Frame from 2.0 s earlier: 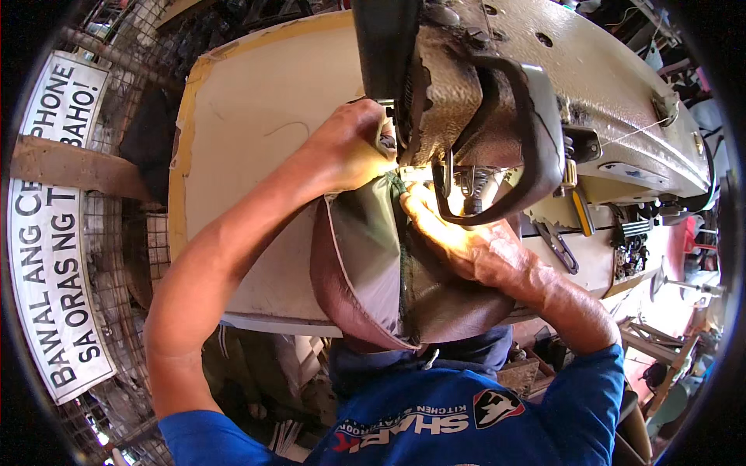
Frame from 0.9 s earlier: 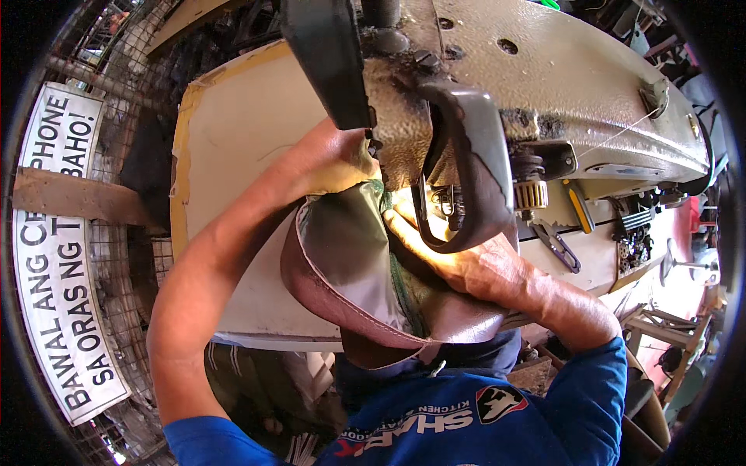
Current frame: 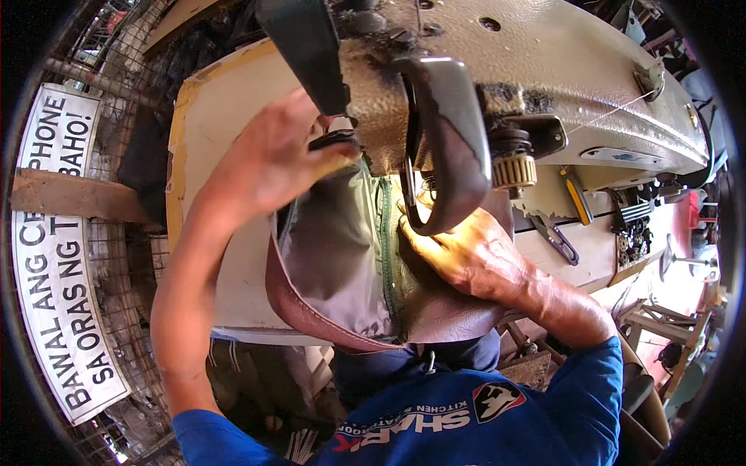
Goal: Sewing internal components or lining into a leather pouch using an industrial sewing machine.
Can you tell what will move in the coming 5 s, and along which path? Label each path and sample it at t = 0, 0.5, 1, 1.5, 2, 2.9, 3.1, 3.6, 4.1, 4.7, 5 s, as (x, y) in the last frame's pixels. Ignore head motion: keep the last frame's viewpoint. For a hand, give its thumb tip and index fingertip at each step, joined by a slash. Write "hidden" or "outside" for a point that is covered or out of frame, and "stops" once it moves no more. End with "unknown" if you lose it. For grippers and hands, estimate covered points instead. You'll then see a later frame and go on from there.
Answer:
left hand: (343, 155)/(330, 130) (362, 238)/(383, 210) (368, 225)/(397, 195) (369, 233)/(386, 207) (359, 180)/(346, 149) (378, 149)/(378, 142) (380, 143)/(385, 138) (382, 139)/(380, 133) (387, 145)/(380, 142) stops
right hand: (432, 258)/(404, 222) (432, 249)/(408, 229) (432, 244)/(401, 212) (429, 249)/(404, 213) (426, 246)/(404, 216) (425, 242)/(406, 222) (425, 240)/(405, 222) (432, 243)/(402, 219) (455, 250)/(428, 231) (416, 238)/(394, 223) (443, 238)/(426, 224)

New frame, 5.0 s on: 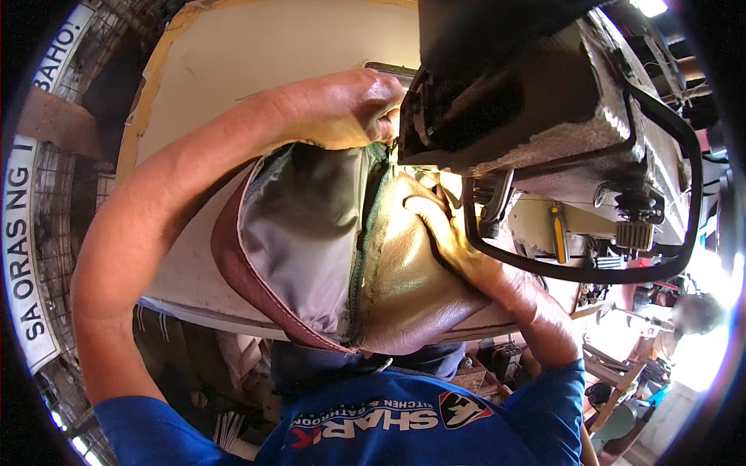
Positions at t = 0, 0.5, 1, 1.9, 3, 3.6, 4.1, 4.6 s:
brown leather pouch with gray lining: (359, 250) (364, 253) (359, 250) (362, 249) (364, 258) (371, 271) (362, 262) (354, 251)
left hand: (386, 130)/(380, 122) (382, 135)/(365, 134) (379, 135)/(366, 136) (376, 134)/(366, 134) (388, 155)/(384, 139) (414, 162)/(432, 137) (416, 148)/(425, 132) (381, 128)/(391, 110)
right hand: (418, 243)/(404, 224) (449, 202)/(441, 189) (428, 215)/(440, 202) (407, 230)/(409, 219) (401, 245)/(386, 206) (400, 251)/(386, 213) (402, 244)/(388, 213) (403, 244)/(391, 207)

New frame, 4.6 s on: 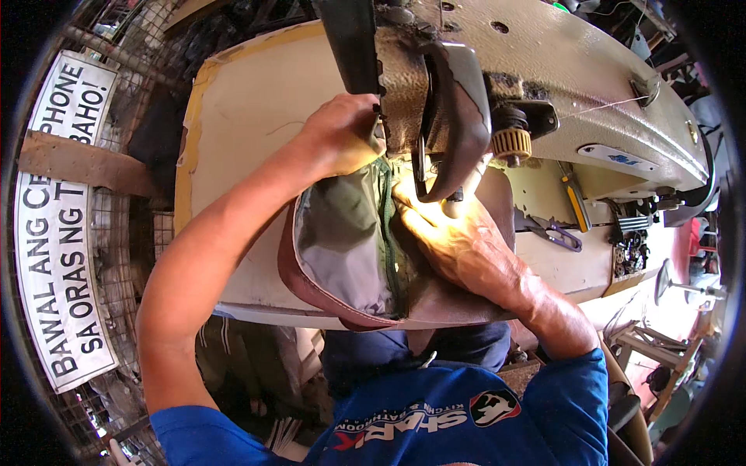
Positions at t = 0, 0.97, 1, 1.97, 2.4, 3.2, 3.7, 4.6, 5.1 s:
brown leather pouch with gray lining: (385, 245) (382, 240) (382, 240) (399, 247) (400, 246) (395, 245) (393, 243) (397, 240) (395, 232)
left hand: (393, 137)/(399, 120) (397, 144)/(407, 122) (399, 145)/(408, 122) (390, 148)/(406, 124) (390, 152)/(408, 121) (389, 144)/(400, 119) (388, 139)/(405, 114) (376, 229)/(392, 206) (375, 225)/(402, 191)
right hand: (425, 233)/(409, 201) (419, 246)/(405, 215) (418, 246)/(405, 214) (437, 245)/(415, 218) (435, 245)/(415, 216) (424, 232)/(414, 216) (423, 229)/(416, 216) (424, 238)/(405, 209) (428, 234)/(410, 206)

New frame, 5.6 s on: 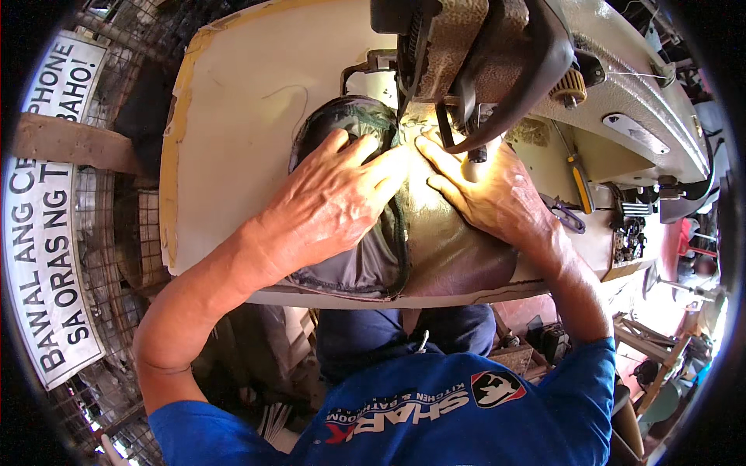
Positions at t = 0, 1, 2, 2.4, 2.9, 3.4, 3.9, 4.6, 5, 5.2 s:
brown leather pouch with gray lining: (399, 207) (396, 208) (397, 198) (394, 193) (396, 190) (387, 215) (357, 255) (351, 258) stops
thread snips: (562, 213) (562, 213) (562, 213) (562, 213) (562, 213) (562, 213) (562, 213) (453, 213) (395, 194) (384, 187)
sewing machine handwheel: (706, 177) (706, 177) (706, 177) (704, 166) (698, 164) (700, 168) (720, 200) stops
left hand: (377, 198)/(404, 165) (369, 194)/(406, 166) (373, 184)/(408, 155) (372, 172)/(397, 150) (402, 144)/(394, 110) (391, 180)/(387, 136) (376, 214)/(366, 166) (400, 173)/(376, 171) (391, 161)/(376, 162) (400, 158)/(376, 158)
right hand: (441, 180)/(445, 164) (602, 214)/(628, 200) (678, 204)/(700, 190) (705, 126)/(700, 105) (695, 121)/(691, 98) (695, 142)/(698, 127) (671, 195)/(685, 182) (473, 220)/(466, 198) (428, 196)/(420, 178) (419, 189)/(413, 175)

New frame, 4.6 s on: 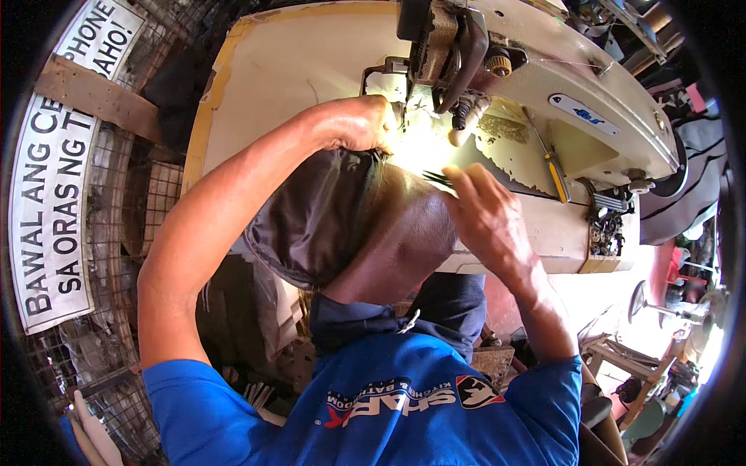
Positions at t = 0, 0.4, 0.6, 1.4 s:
brown leather pouch with gray lining: (353, 224) (349, 226) (350, 227) (303, 186)
thread snips: (443, 181) (398, 160) (390, 155) (534, 179)
left hand: (402, 155)/(382, 153) (395, 147)/(383, 146) (403, 145)/(382, 143) (247, 122)/(245, 121)
right hand: (461, 198)/(455, 177) (424, 176)/(418, 160) (417, 171)/(412, 158) (310, 236)/(328, 174)

